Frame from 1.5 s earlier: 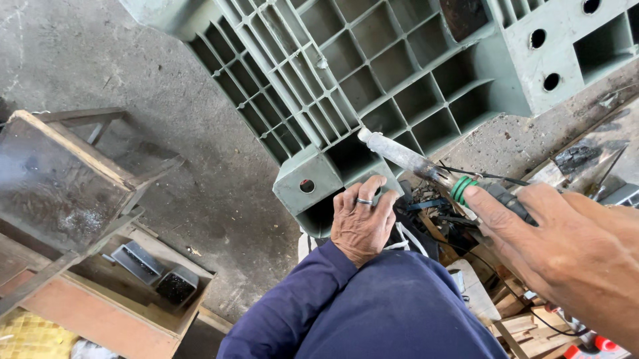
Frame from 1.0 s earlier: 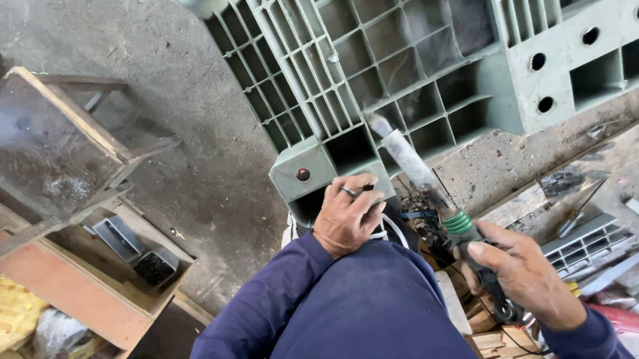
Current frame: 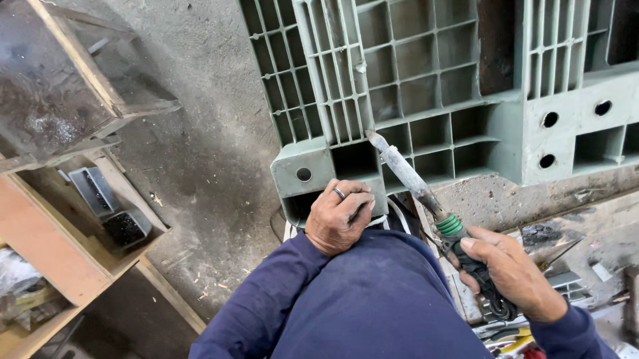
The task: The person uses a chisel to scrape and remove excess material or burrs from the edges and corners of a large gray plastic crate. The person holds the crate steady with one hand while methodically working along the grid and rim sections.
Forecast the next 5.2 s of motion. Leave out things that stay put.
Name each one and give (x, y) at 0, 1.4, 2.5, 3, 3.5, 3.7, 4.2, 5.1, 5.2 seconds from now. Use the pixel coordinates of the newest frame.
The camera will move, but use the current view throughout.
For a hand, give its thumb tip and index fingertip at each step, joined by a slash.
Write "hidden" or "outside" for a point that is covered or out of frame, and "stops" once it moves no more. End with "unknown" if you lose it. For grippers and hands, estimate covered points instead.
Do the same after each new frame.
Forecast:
green-handled soldering iron with chisel tip: (439, 214) (445, 212) (442, 212) (442, 211) (440, 215) (438, 213) (439, 215) (500, 166) (550, 156)
left hand: (370, 203)/(370, 197) (370, 88)/(287, 40) (366, 93)/(287, 45) (366, 92)/(286, 43) (368, 90)/(287, 40) (368, 89)/(287, 39) (371, 89)/(287, 37) (378, 99)/(330, 41) (420, 135)/(413, 74)
right hand: (469, 242)/(456, 254) (481, 219)/(441, 227) (471, 220)/(458, 243) (476, 219)/(452, 239) (472, 225)/(450, 242) (469, 222)/(441, 226) (476, 227)/(447, 235) (472, 215)/(480, 207) (506, 191)/(525, 191)

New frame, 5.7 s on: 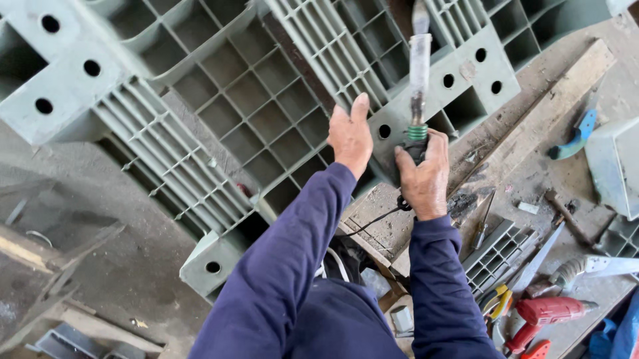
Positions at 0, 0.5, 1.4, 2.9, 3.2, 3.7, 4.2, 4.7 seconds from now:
green-handled soldering iron with chisel tip: (417, 108) (380, 130) (249, 190) (218, 162) (187, 134) (165, 100) (265, 190) (355, 307)
large gray plastic pallet crate: (275, 80) (247, 59) (230, 98) (256, 59) (249, 69) (235, 58) (243, 35) (243, 35)
left hand: (363, 90)/(357, 106) (340, 109)/(341, 121) (168, 182)/(176, 203) (140, 97)/(157, 127) (129, 64)/(139, 91) (95, 34)/(97, 69) (152, 113)/(146, 95) (299, 223)/(301, 204)
right hand: (398, 147)/(419, 130) (372, 173)/(393, 159) (238, 235)/(249, 221) (202, 208)/(220, 184) (169, 179)/(197, 156) (143, 166)/(180, 143) (228, 236)/(258, 215) (319, 335)/(344, 324)

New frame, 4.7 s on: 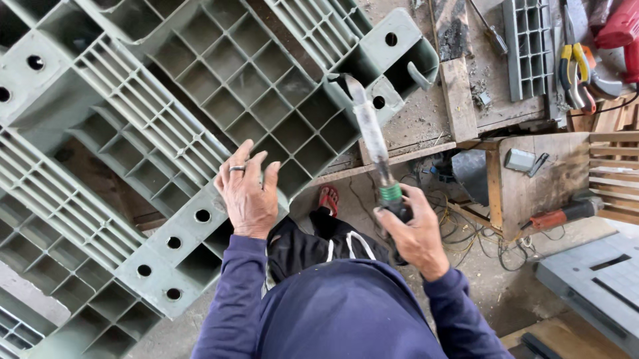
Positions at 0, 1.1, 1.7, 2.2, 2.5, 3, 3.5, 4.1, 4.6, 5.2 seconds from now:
green-handled soldering iron with chisel tip: (382, 170) (414, 178) (405, 170) (401, 168) (399, 166) (399, 168) (399, 167) (401, 167) (400, 167) (403, 174)
left hand: (277, 165)/(265, 154) (377, 105)/(357, 50) (373, 109)/(360, 45) (383, 31)/(383, 18) (394, 28)/(398, 8) (393, 32)/(395, 11) (394, 32)/(391, 14) (397, 39)/(387, 19) (400, 41)/(382, 22) (400, 47)/(379, 26)
right hand: (379, 212)/(390, 188) (404, 224)/(431, 191) (409, 207)/(423, 177) (401, 208)/(419, 171) (396, 207)/(417, 169) (396, 204)/(416, 173) (397, 208)/(416, 173) (400, 208)/(421, 168) (401, 207)/(420, 169) (403, 213)/(421, 182)

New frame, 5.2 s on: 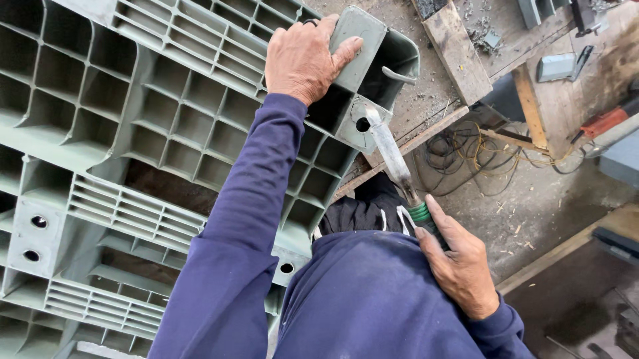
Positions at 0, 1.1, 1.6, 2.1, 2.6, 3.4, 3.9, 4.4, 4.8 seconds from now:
green-handled soldering iron with chisel tip: (407, 189) (407, 185) (418, 171) (433, 165) (427, 170) (405, 187) (412, 188) (408, 193) (405, 192)
left hand: (361, 43)/(330, 19) (361, 40)/(331, 23) (362, 35)/(331, 21) (364, 34)/(331, 18) (366, 32)/(332, 21) (366, 41)/(332, 24) (372, 61)/(333, 14) (373, 62)/(332, 13) (340, 103)/(346, 17)
right hand: (418, 233)/(429, 196) (419, 225)/(428, 180) (440, 210)/(441, 165) (461, 203)/(457, 163) (452, 211)/(451, 168) (421, 227)/(427, 185) (427, 222)/(432, 185) (423, 234)/(430, 197) (419, 233)/(429, 195)

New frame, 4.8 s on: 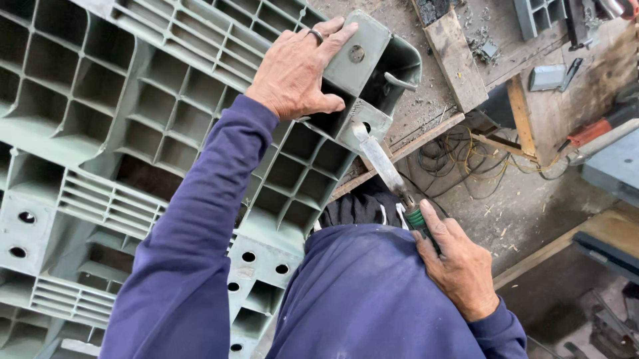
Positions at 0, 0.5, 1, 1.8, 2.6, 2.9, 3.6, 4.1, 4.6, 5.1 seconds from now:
green-handled soldering iron with chisel tip: (402, 195) (402, 196) (403, 195) (409, 195) (413, 188) (412, 187) (407, 199) (403, 200) (401, 196) (406, 203)
left hand: (341, 105)/(352, 20) (345, 115)/(361, 27) stops
right hand: (415, 236)/(425, 199) (414, 236)/(426, 198) (413, 234)/(424, 195) (427, 231)/(432, 195) (431, 221)/(434, 183) (429, 221)/(433, 184) (419, 239)/(427, 203) (414, 242)/(423, 202) (411, 235)/(420, 196) (417, 241)/(428, 209)

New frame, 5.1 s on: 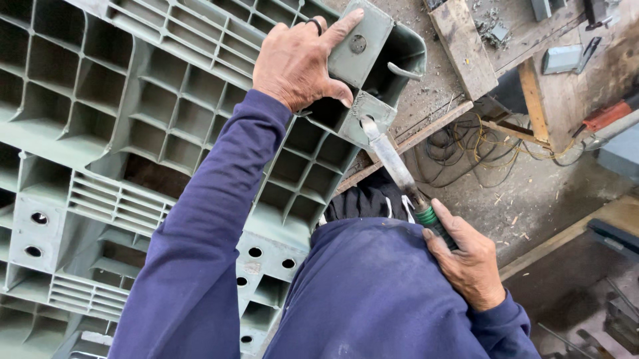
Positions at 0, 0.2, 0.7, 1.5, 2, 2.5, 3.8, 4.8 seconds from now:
green-handled soldering iron with chisel tip: (413, 194) (408, 194) (411, 192) (429, 162) (443, 160) (439, 159) (450, 147) (429, 168)
left hand: (348, 108)/(358, 7) (349, 108)/(358, 7) (350, 108)/(358, 9) (348, 102)/outside (341, 98)/(325, 3) (343, 98)/(326, 3) (317, 17)/(306, 9) (329, 16)/(303, 13)
right hand: (425, 233)/(436, 200) (422, 232)/(431, 200) (423, 231)/(432, 194) (455, 197)/(451, 159) (471, 193)/(468, 157) (469, 190)/(464, 151) (492, 179)/(472, 151) (459, 210)/(457, 161)

